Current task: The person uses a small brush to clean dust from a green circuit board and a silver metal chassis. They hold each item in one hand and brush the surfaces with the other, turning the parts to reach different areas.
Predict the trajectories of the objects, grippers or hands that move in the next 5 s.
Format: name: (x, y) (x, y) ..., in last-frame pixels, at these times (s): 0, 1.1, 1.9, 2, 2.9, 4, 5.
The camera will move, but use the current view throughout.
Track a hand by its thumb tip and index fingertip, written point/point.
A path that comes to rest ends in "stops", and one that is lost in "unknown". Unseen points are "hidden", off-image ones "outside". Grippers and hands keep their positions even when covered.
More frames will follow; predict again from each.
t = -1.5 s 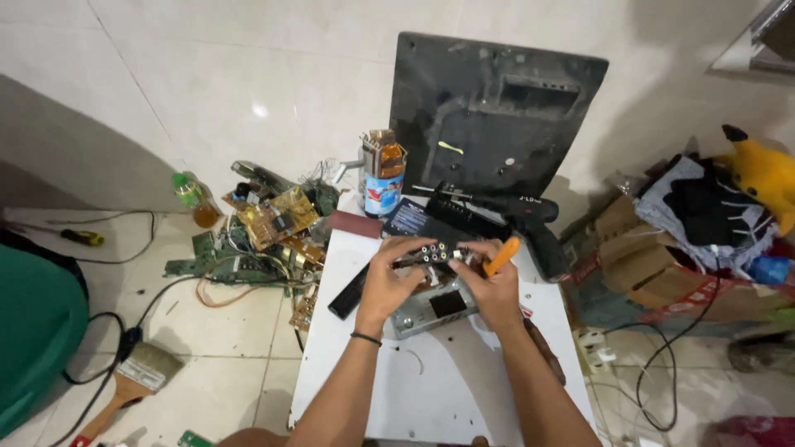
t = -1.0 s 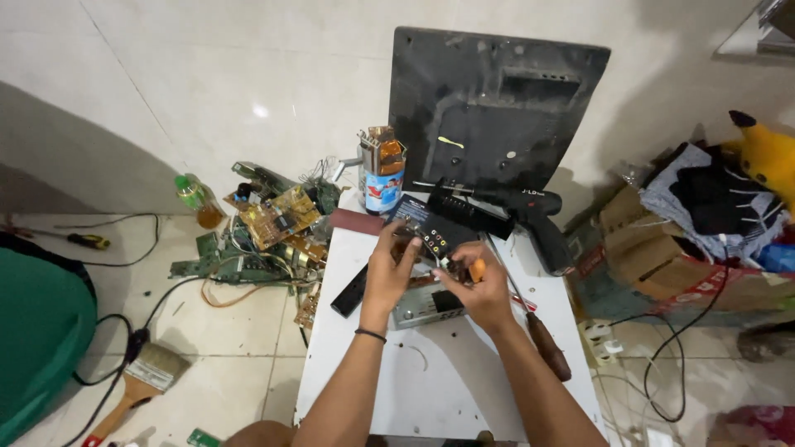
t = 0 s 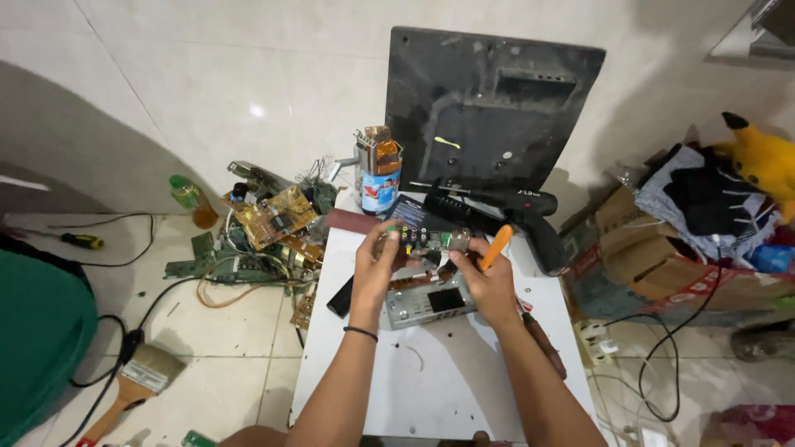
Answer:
small orange-handled brush: (488, 258) (481, 258) (468, 256) (466, 255) (456, 259) (474, 248) (435, 264)
green circuit board with sockets: (426, 241) (430, 250) (419, 249) (417, 247) (410, 236) stops
left hand: (391, 232)/(400, 220) (413, 254)/(413, 229) (405, 254)/(410, 238) (404, 252)/(408, 238) (411, 246)/(390, 226) (413, 266)/(400, 222) (409, 271)/(395, 225)
right hand: (457, 259)/(459, 247) (445, 260)/(448, 240) (438, 272)/(453, 246) (436, 272)/(454, 247) (434, 279)/(439, 250) (475, 243)/(458, 236) (430, 272)/(434, 275)

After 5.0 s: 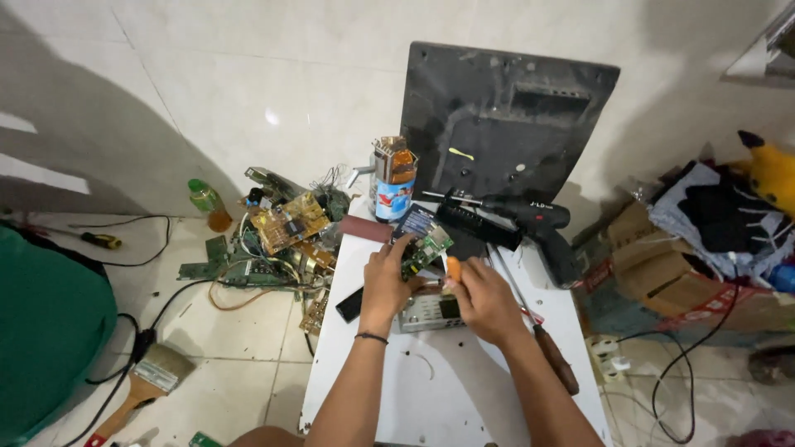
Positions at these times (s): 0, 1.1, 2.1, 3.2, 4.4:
small orange-handled brush: (452, 274) (444, 283) (467, 270) (442, 283) (474, 269)
left hand: (424, 280)/(413, 233) (425, 285)/(412, 237) (433, 298)/(435, 242) stops
right hand: (446, 282)/(449, 285) (437, 292)/(435, 290) (457, 273)/(449, 277) (433, 291)/(433, 295) (462, 270)/(463, 265)

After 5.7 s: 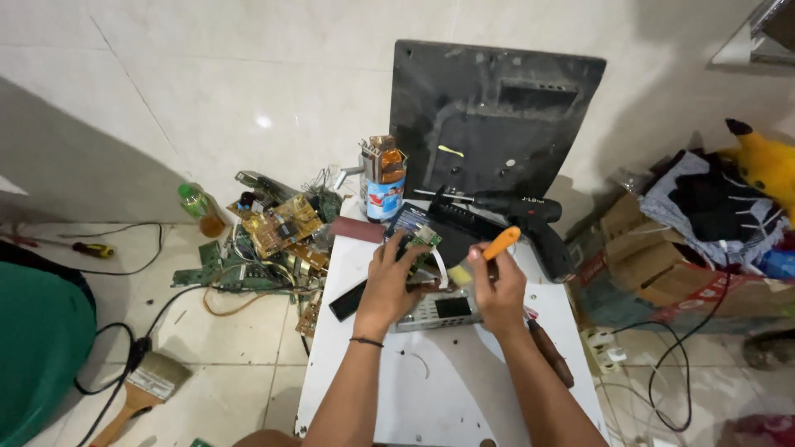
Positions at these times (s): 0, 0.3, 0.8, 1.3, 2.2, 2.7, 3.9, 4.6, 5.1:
small orange-handled brush: (482, 257) (466, 262) (467, 260) (475, 257) (430, 277) (442, 270) (442, 277) (438, 279) (445, 277)
left hand: (422, 294)/(428, 249) (428, 293)/(430, 262) (435, 297)/(431, 281) stops
right hand: (469, 255)/(468, 254) (458, 263)/(460, 262) (457, 264)/(460, 263) (463, 260)/(467, 263) (424, 294)/(437, 308) (431, 282)/(435, 288) (434, 286)/(441, 293) (428, 287)/(433, 294) (432, 286)/(440, 296)

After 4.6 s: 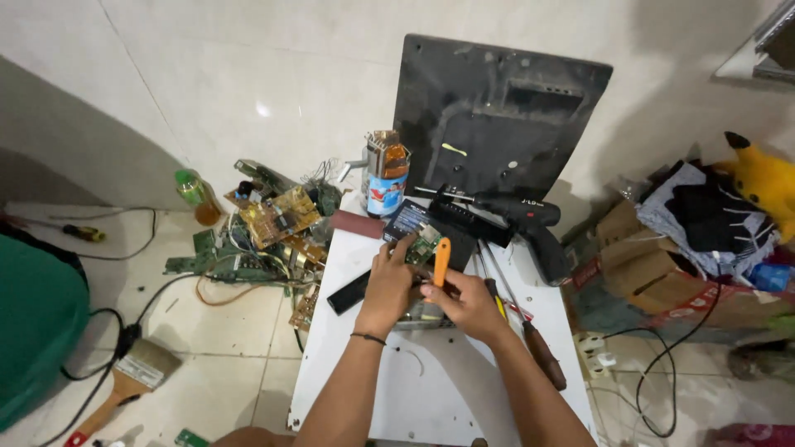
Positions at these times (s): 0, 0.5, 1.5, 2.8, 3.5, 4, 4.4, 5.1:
small orange-handled brush: (439, 276) (445, 274) (460, 265) (507, 250) (540, 254) (509, 249) (466, 261) (499, 256)
green circuit board with sockets: (419, 246) (422, 245) (422, 245) (417, 253) (417, 253) (405, 233) (394, 230) (383, 244)
silver metal chassis: (424, 310) (429, 309) (432, 307) (454, 309) (467, 300) (433, 264) (430, 262) (425, 260)
left hand: (424, 288)/(423, 277) (428, 291)/(426, 279) (430, 293)/(427, 279) (459, 279)/(464, 289) (464, 312)/(461, 303) (413, 244)/(421, 252) (402, 239)/(404, 236) (395, 239)/(402, 241)
right hand: (428, 283)/(433, 291) (433, 283)/(440, 292) (457, 261)/(448, 274) (511, 240)/(493, 253) (551, 241)/(525, 247) (521, 236)/(499, 245) (460, 264)/(461, 256) (476, 252)/(468, 237)

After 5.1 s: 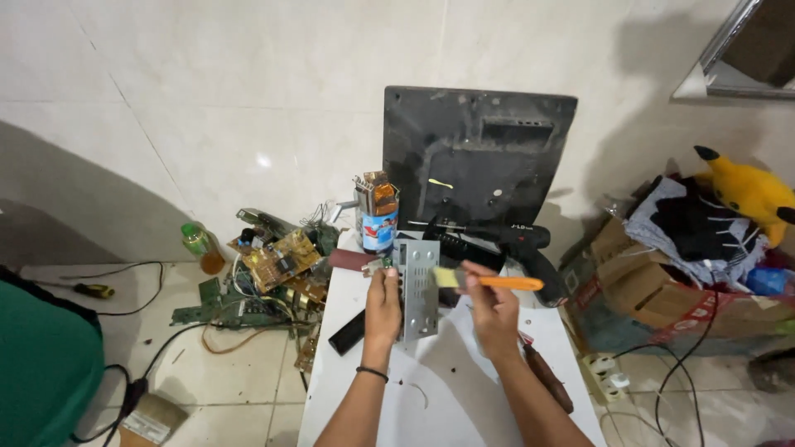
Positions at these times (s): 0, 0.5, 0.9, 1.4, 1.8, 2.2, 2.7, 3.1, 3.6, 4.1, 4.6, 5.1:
small orange-handled brush: (487, 281) (488, 279) (507, 266) (472, 232) (466, 241) (445, 266) (455, 245) (457, 241) (501, 212) (502, 204) (462, 234) (445, 249)
left hand: (390, 270)/(397, 272) (400, 273)/(409, 281) (390, 271)/(400, 278) (390, 269)/(399, 276) (405, 269)/(413, 276) (417, 275)/(419, 283) (417, 275)/(420, 282) (417, 275)/(421, 282) (416, 275)/(419, 288) (440, 288)/(420, 288) (438, 287)/(416, 293) (440, 288)/(424, 291)
right hand: (465, 278)/(457, 264) (472, 275)/(471, 261) (494, 257)/(489, 247) (461, 230)/(456, 223) (443, 252)/(437, 235) (431, 286)/(423, 285) (437, 261)/(424, 250) (438, 258)/(426, 252) (479, 221)/(476, 211) (480, 211)/(476, 204) (453, 248)/(448, 243) (449, 257)/(446, 251)

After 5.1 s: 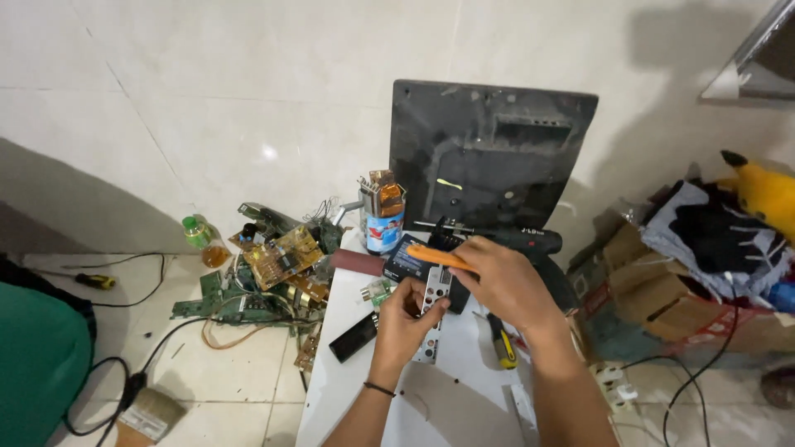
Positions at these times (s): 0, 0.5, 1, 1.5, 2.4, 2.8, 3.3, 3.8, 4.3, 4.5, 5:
small orange-handled brush: (452, 261) (449, 265) (447, 263) (450, 264) (445, 266) (448, 264) (450, 262) (454, 261) (445, 273) (447, 269) (479, 253)
left hand: (446, 300)/(429, 303) (448, 300)/(429, 301) (450, 301)/(426, 302) (450, 303)/(431, 300) (449, 306)/(432, 303) (452, 304)/(429, 303) (451, 306)/(433, 305) (425, 290)/(429, 300) (422, 292)/(430, 287) (420, 290)/(428, 280) (423, 295)/(425, 274)
right hand: (456, 269)/(453, 262) (458, 268)/(452, 264) (456, 270)/(458, 265) (461, 271)/(459, 267) (455, 274)/(458, 276) (455, 276)/(458, 265) (446, 290)/(458, 264) (456, 277)/(454, 267) (438, 300)/(438, 257) (443, 285)/(438, 264) (468, 256)/(460, 262)

